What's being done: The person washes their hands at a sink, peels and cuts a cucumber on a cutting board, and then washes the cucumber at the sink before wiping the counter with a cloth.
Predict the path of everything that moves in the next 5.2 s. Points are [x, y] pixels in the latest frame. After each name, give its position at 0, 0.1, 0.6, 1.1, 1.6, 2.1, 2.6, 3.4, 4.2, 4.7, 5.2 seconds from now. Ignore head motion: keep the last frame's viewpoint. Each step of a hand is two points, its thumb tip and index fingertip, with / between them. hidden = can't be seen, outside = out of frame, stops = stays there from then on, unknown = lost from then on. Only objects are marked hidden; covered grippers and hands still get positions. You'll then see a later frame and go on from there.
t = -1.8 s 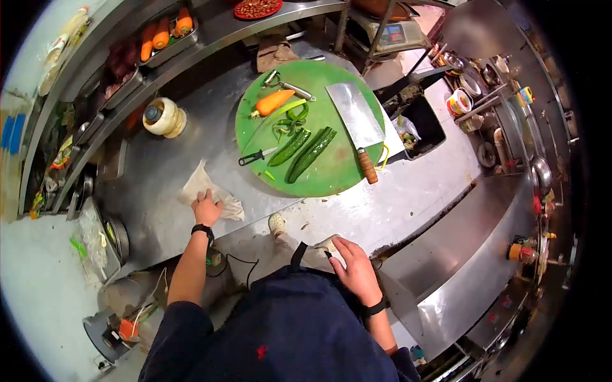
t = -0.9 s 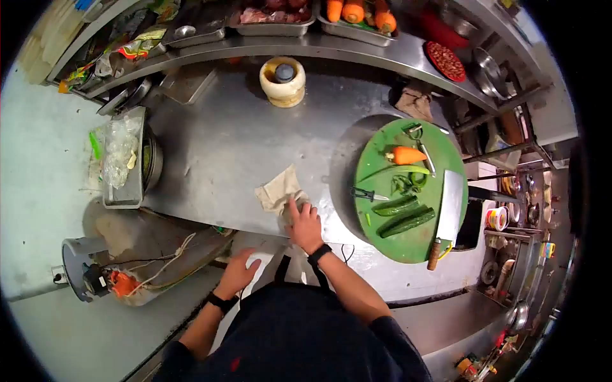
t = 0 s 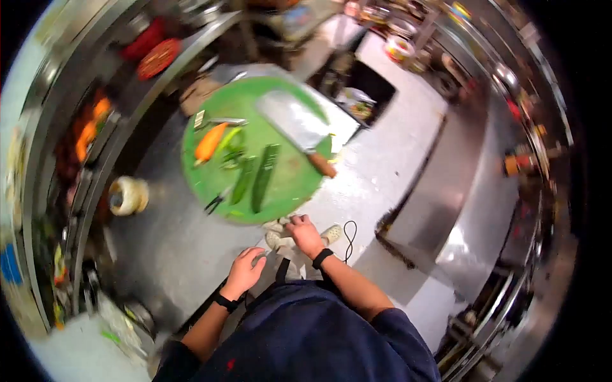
off-white cloth: [281, 227] [326, 216] [458, 224] [471, 211] [489, 153] [495, 116] [499, 107] [501, 106] [501, 105] [502, 104] [502, 100]
left hand: [264, 260]/[263, 252] [296, 252]/[296, 243] [420, 208]/[421, 202] [458, 139]/[456, 137] [473, 97]/[472, 96] [471, 60]/[470, 60] [482, 37]/[481, 38] [479, 37]/[480, 38] [472, 32]/[473, 34] [484, 30]/[478, 25] [491, 34]/[488, 28]
right hand: [294, 234]/[288, 228] [335, 227]/[330, 219] [455, 235]/[459, 231] [466, 213]/[471, 214] [486, 154]/[489, 155] [492, 115]/[496, 118] [496, 105]/[499, 109] [497, 102]/[500, 106] [496, 101]/[500, 105] [497, 100]/[501, 104] [496, 91]/[503, 97]

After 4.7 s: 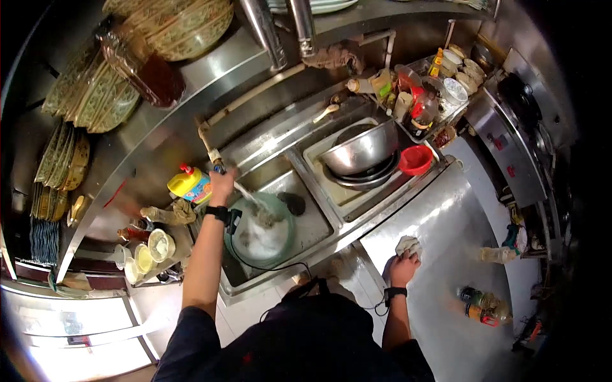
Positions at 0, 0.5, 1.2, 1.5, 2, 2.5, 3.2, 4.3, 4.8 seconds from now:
off-white cloth: [408, 247] [402, 241] [435, 322] [421, 286] [445, 350] [437, 292] [403, 283] [441, 317] [445, 350]
left hand: [230, 168]/[216, 172] [247, 191]/[228, 182] [391, 289]/[402, 267] [395, 294]/[408, 272] [416, 333]/[430, 321] [394, 315]/[400, 300] [390, 287]/[399, 276] [430, 335]/[428, 333] [434, 359]/[432, 355]
right hand: [398, 258]/[407, 250] [381, 241]/[398, 229] [419, 313]/[433, 315] [401, 288]/[415, 280] [437, 344]/[448, 343] [416, 295]/[432, 286] [385, 292]/[397, 280] [426, 322]/[437, 314] [438, 346]/[446, 343]

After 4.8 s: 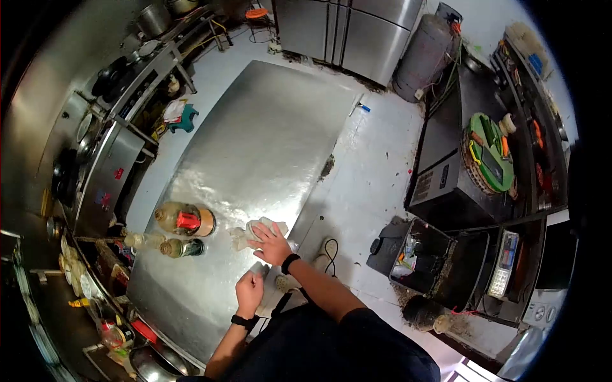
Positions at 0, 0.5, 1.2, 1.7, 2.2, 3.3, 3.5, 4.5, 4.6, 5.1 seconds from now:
off-white cloth: [258, 232] [286, 174] [316, 114] [306, 96] [254, 77] [312, 112] [312, 121] [212, 303] [205, 309] [174, 312]
left hand: [260, 274]/[254, 283] [303, 224]/[299, 235] [325, 136]/[322, 144] [326, 117]/[326, 122] [341, 119]/[332, 123] [325, 196]/[315, 198] [323, 224]/[313, 228] [236, 324]/[228, 324] [227, 331]/[219, 330] [201, 353]/[193, 349]
right hand: [255, 253]/[249, 241] [282, 193]/[276, 182] [319, 127]/[311, 117] [313, 106]/[302, 100] [259, 89]/[250, 84] [318, 130]/[308, 115] [315, 145]/[305, 126] [236, 319]/[215, 311] [227, 326]/[207, 317] [187, 331]/[175, 317]

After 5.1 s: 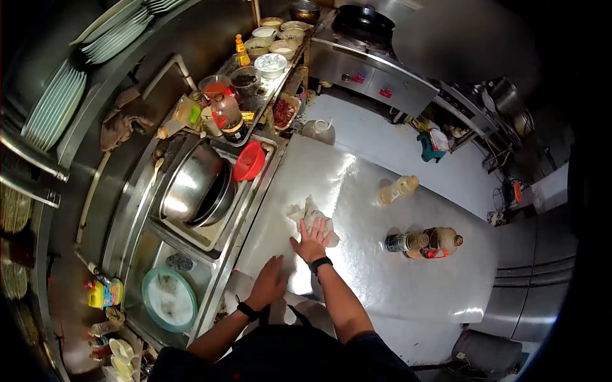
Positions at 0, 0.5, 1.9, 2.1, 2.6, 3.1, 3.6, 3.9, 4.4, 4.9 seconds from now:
off-white cloth: [312, 221] hidden [296, 194] [329, 231] [296, 264] [349, 284] [433, 296] [441, 299] [471, 303] [481, 312]
left hand: [286, 278]/[285, 264] [281, 262]/[279, 251] [287, 277]/[286, 266] [290, 285]/[291, 274] [274, 302]/[277, 293] [329, 319]/[333, 309] [410, 339]/[414, 331] [427, 337]/[420, 338] [461, 328]/[455, 329] [471, 371]/[469, 367]

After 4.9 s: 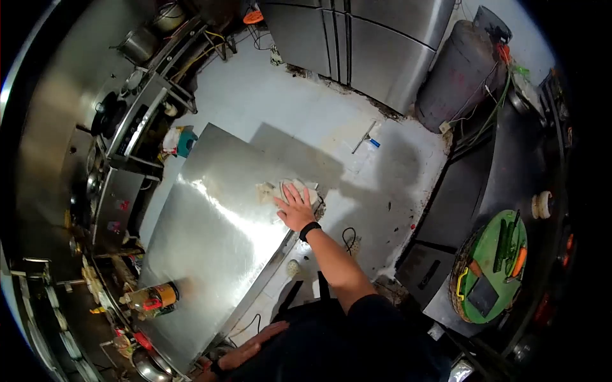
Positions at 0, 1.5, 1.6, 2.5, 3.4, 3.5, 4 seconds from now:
shorter cucumber piece: [509, 241] [509, 241] [509, 241] [511, 244] [436, 313] [417, 319] [358, 356]
left hand: [274, 347]/[287, 330] [477, 229]/[490, 221] [496, 235]/[503, 235] [514, 232]/[517, 239] [442, 326]/[435, 353] [421, 337]/[411, 363] [336, 370]/outside
right hand: [279, 210]/[277, 196] [430, 222]/[428, 218] [433, 227]/[430, 228] [429, 246]/[421, 248] [334, 241]/[327, 243] [312, 236]/[304, 238] [289, 202]/[270, 193]

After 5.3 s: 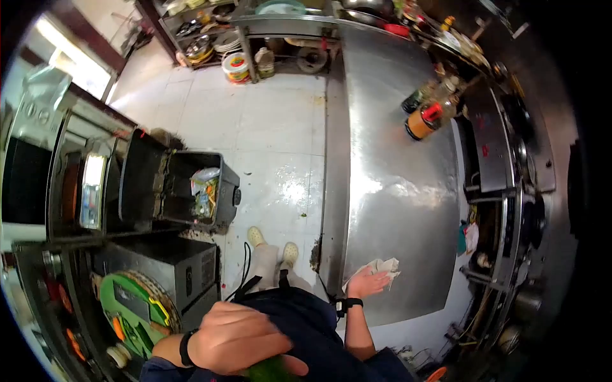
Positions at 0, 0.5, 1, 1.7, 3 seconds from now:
off-white cloth: hidden [387, 255] [390, 250] [383, 258] [379, 218]
shorter cucumber piece: [271, 370] [189, 285] [145, 330] [129, 332] hidden
left hand: [289, 360]/[294, 345] [196, 293]/[187, 292] [148, 329]/[148, 333] [133, 333]/[130, 333] [229, 238]/[226, 228]

